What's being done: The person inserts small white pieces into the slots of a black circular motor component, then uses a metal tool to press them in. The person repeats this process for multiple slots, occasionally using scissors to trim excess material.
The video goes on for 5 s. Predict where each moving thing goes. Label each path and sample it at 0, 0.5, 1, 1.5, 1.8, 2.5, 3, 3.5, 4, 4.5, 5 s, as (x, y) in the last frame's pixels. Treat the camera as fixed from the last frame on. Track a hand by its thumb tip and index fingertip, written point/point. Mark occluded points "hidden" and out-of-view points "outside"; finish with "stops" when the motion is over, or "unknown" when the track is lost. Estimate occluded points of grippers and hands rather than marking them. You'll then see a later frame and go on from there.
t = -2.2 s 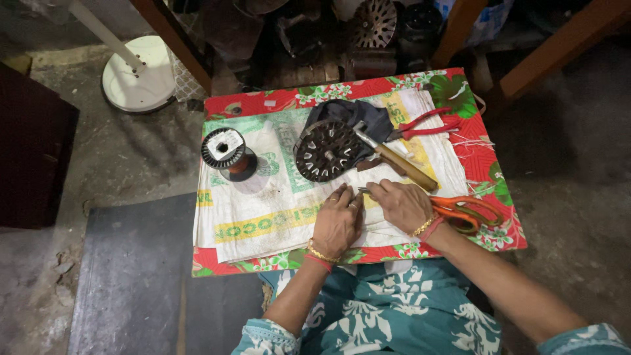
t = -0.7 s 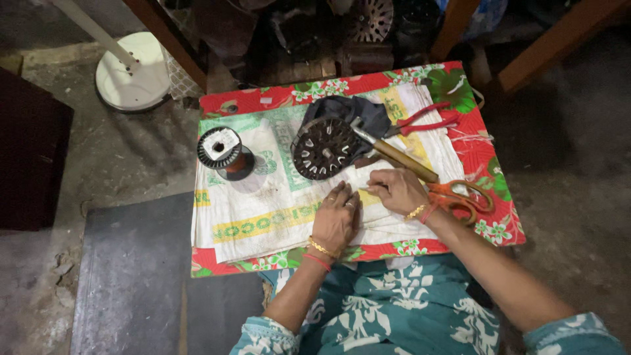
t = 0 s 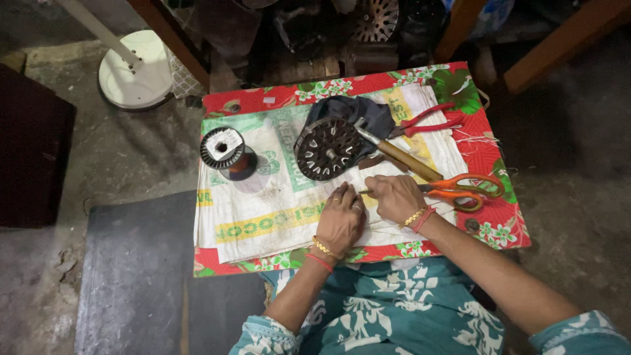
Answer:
orange-handled scissors: (436, 189) (436, 194) (436, 199) (436, 201) (440, 204) (440, 205) (436, 187) (429, 182) (431, 184) stops
left hand: (361, 211)/(358, 197) (362, 214)/(358, 198) (363, 214)/(358, 196) (356, 206)/(358, 193) (360, 200)/(354, 184) (362, 196)/(350, 197) (364, 209)/(351, 188) (367, 208)/(355, 187) (365, 208)/(355, 191) stops
right hand: (379, 194)/(377, 193) (376, 192)/(374, 191) (377, 190)/(375, 189) (371, 188)/(376, 186) (376, 183)/(380, 178) (376, 179)/(381, 176) (370, 179)/(372, 176) (363, 186)/(363, 181) stops

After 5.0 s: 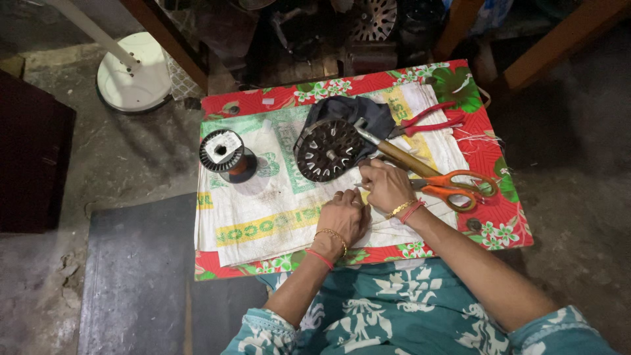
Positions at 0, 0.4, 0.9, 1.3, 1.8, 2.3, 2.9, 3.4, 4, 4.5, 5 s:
orange-handled scissors: (430, 185) (430, 188) (429, 191) (432, 189) (434, 190) (432, 192) (449, 196) (448, 206) (446, 200) (443, 198) (440, 196)
left hand: (367, 208)/(356, 192) (367, 209)/(357, 191) (366, 208)/(357, 192) (367, 210)/(358, 195) (369, 210)/(358, 193) (367, 209)/(358, 193) (366, 212)/(364, 189) (373, 211)/(369, 185) (372, 208)/(367, 190) (372, 210)/(366, 201) (372, 213)/(366, 206)
right hand: (367, 186)/(369, 184) (367, 188)/(369, 184) (365, 184)/(366, 177) (367, 179)/(369, 174) (368, 189)/(370, 186) (367, 185)/(369, 178) (382, 184)/(389, 181) (385, 181)/(389, 178) (380, 187)/(385, 183) (377, 186)/(382, 185) (375, 187)/(376, 185)

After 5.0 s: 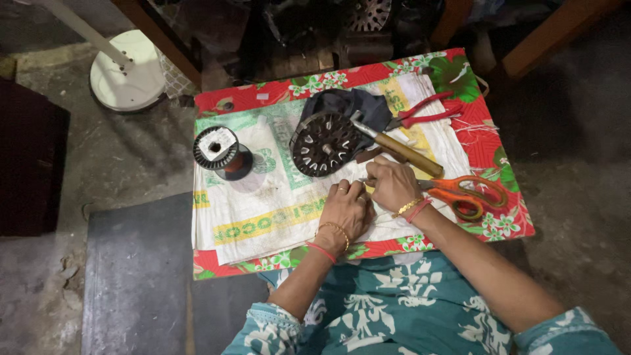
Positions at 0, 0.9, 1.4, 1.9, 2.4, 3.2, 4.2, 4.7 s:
left hand: (370, 207)/(364, 200) (371, 206)/(364, 199) (372, 207)/(364, 202) (372, 207)/(365, 202) (356, 188)/(363, 170) (366, 185)/(350, 176) (368, 189)/(362, 187) (373, 199)/(360, 186)
right hand: (373, 181)/(374, 179) (374, 181)/(379, 181) (373, 183)/(378, 182) (371, 182)/(378, 178) (376, 170)/(383, 168) (375, 171)/(384, 169) (373, 170)/(379, 168) (373, 169)/(379, 165)

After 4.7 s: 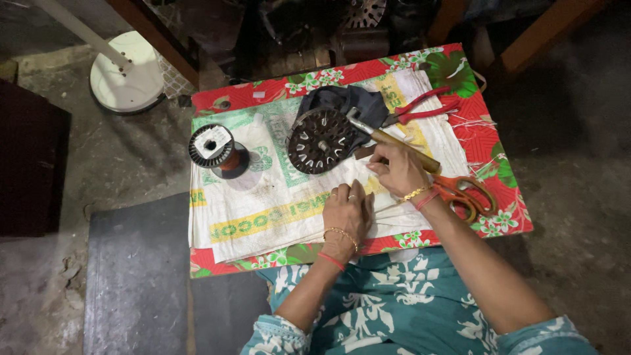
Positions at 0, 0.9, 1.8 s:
right hand: (370, 167)/(376, 163) (367, 179)/(375, 179) (367, 178)/(373, 176)

